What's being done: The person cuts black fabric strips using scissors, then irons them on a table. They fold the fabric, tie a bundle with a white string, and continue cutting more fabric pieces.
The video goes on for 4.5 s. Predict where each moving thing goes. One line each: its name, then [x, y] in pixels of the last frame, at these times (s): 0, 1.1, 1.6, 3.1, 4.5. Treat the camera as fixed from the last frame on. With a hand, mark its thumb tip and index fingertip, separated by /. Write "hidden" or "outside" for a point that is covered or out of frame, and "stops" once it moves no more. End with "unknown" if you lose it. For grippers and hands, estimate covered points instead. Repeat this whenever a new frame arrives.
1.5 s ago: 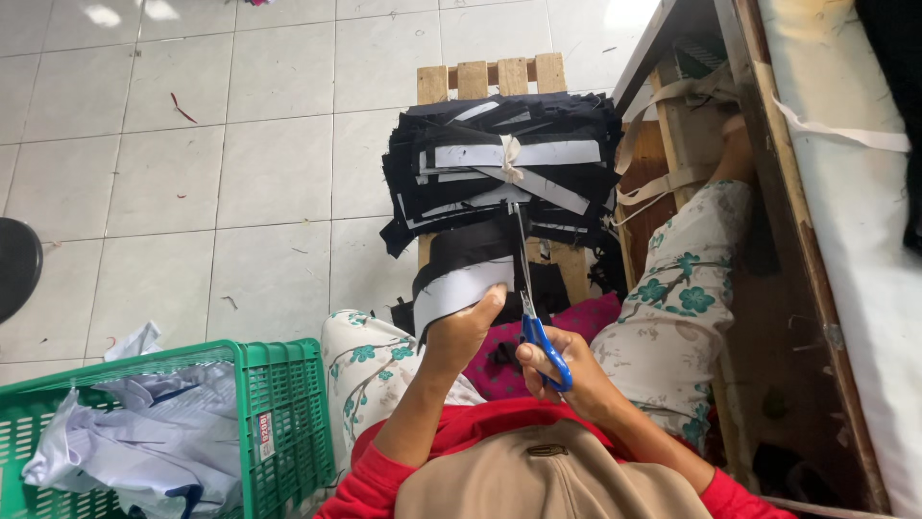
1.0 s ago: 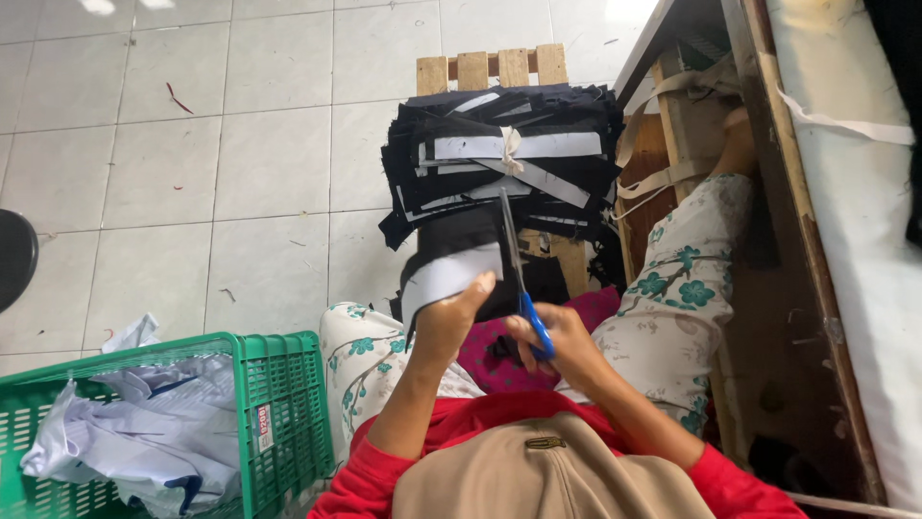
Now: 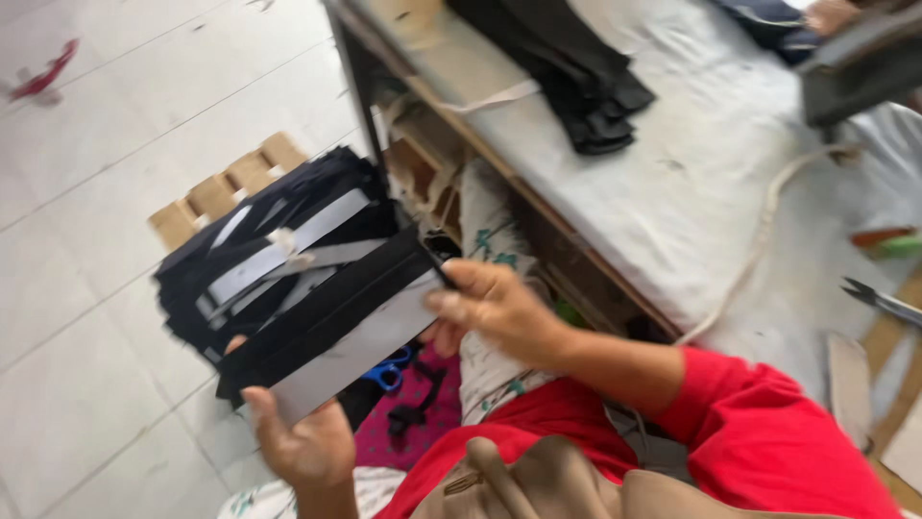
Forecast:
black fabric strip with white lining: [340, 329] [617, 255] [631, 263] stops
metal clothes iron: [863, 69] [877, 70] [751, 172] [724, 160] [713, 172]
left hand: [248, 400]/[242, 350] [606, 348]/[605, 359] [633, 354]/[628, 364] [544, 377]/[559, 383] [602, 348]/[602, 322]
right hand: [430, 314]/[426, 318] outside [686, 124]/[728, 142] [693, 117]/[720, 143] [690, 123]/[735, 169]

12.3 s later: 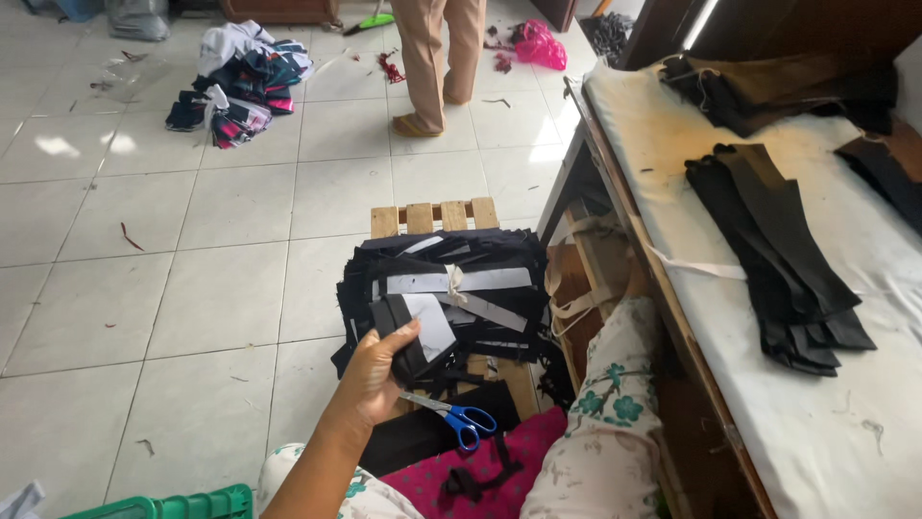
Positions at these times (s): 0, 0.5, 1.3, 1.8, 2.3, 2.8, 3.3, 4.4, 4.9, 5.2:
black fabric strip with white lining: [415, 329] [414, 310] [428, 335] [426, 371] [462, 409] [467, 414] [449, 380] [475, 373] [460, 399] [467, 407]
left hand: [422, 331]/[421, 328] [432, 324]/[419, 302] [381, 420]/[366, 382] [402, 357]/[398, 359] [441, 387]/[451, 373] [474, 412]/[477, 399] [430, 404]/[432, 388] [466, 399]/[454, 397] [447, 412]/[441, 376] [441, 410]/[456, 371]

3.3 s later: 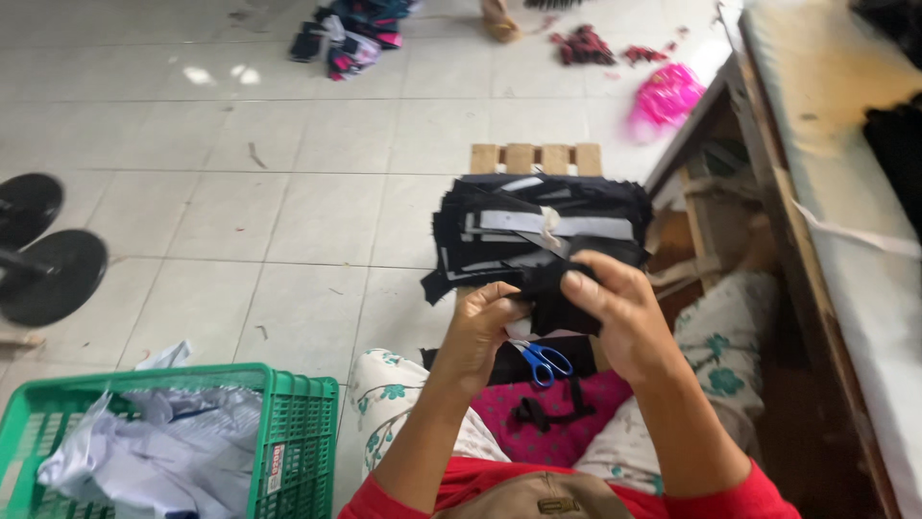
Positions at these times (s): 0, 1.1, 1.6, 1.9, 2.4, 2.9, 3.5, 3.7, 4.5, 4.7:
black fabric strip with white lining: [553, 296] [578, 296] [559, 317] [566, 325] [536, 303] [535, 300] [537, 304] [516, 309] [559, 312] [549, 297]
left hand: [530, 315]/[533, 302] [570, 314]/[557, 311] [546, 326]/[545, 290] [541, 323]/[561, 288] [526, 308]/[519, 292] [514, 285]/[501, 301] [495, 292]/[501, 274] [456, 280]/[450, 287] [552, 299]/[558, 296] [543, 279]/[530, 251]
right hand: [554, 295]/[548, 285] [590, 296]/[581, 280] [577, 325]/[560, 300] [576, 336]/[564, 315] [569, 358]/[562, 331] [572, 338]/[562, 323] [583, 346]/[598, 361] [599, 381]/[628, 399] [582, 287]/[573, 272] [578, 269]/[567, 260]

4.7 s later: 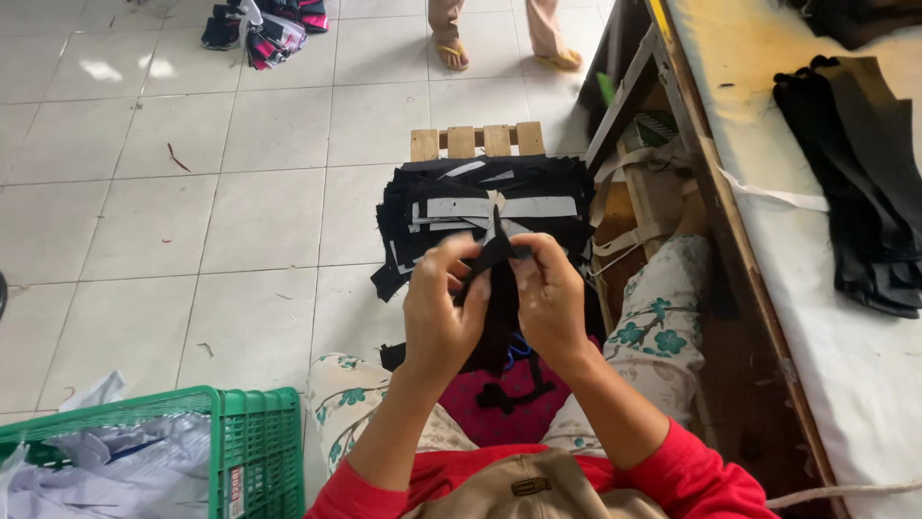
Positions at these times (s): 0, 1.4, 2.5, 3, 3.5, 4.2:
black fabric strip with white lining: [494, 293] [513, 317] [492, 286] [506, 330] [434, 296] [464, 285]
left hand: [485, 275]/[468, 248] [507, 295]/[510, 283] [500, 285]/[499, 283] [500, 284]/[499, 286] [305, 239]/[319, 247] [351, 285]/[365, 296]
right hand: [520, 260]/[508, 252] [513, 219]/[513, 247] [520, 263]/[511, 262] [511, 259]/[506, 294] [549, 313]/[535, 317] [565, 247]/[558, 248]

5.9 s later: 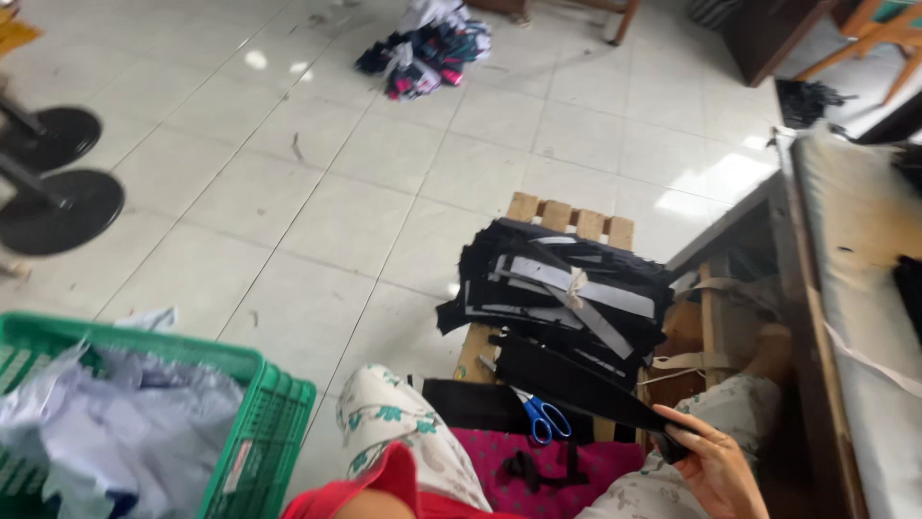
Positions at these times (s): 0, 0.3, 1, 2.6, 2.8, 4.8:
black fabric strip with white lining: [579, 386] [593, 368] outside outside outside outside
right hand: [672, 439]/[660, 417] [676, 437]/[670, 409] outside outside outside outside

